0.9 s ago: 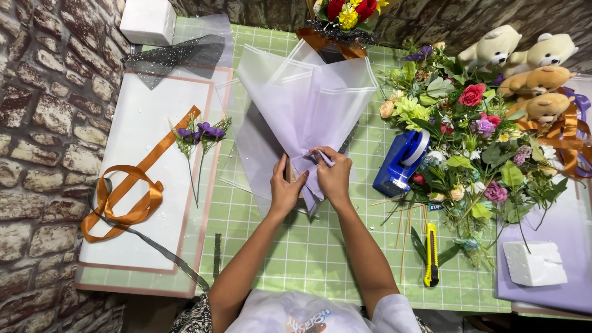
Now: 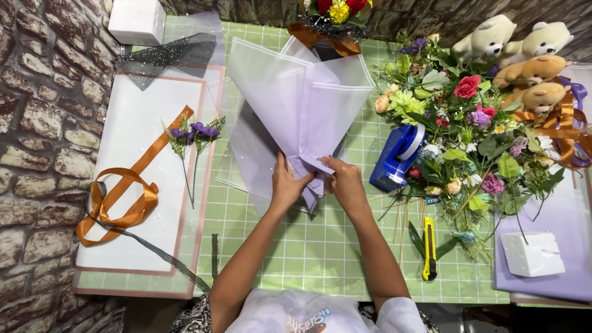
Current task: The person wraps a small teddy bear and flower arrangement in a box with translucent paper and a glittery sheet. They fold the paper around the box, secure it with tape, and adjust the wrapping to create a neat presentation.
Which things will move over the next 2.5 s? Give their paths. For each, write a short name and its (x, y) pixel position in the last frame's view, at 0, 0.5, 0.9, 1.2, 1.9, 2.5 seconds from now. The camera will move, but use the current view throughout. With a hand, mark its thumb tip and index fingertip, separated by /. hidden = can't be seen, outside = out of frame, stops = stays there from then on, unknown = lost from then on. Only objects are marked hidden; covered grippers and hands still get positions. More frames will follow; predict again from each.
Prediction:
folded translucent lavender paper sheet: (327, 120) (326, 120) (325, 119) (331, 116) (329, 120) (357, 110)
right hand: (332, 172)/(318, 162) (338, 157)/(335, 162) (322, 173)/(317, 152) (311, 164)/(295, 148) (302, 145)/(301, 145) (382, 124)/(379, 123)

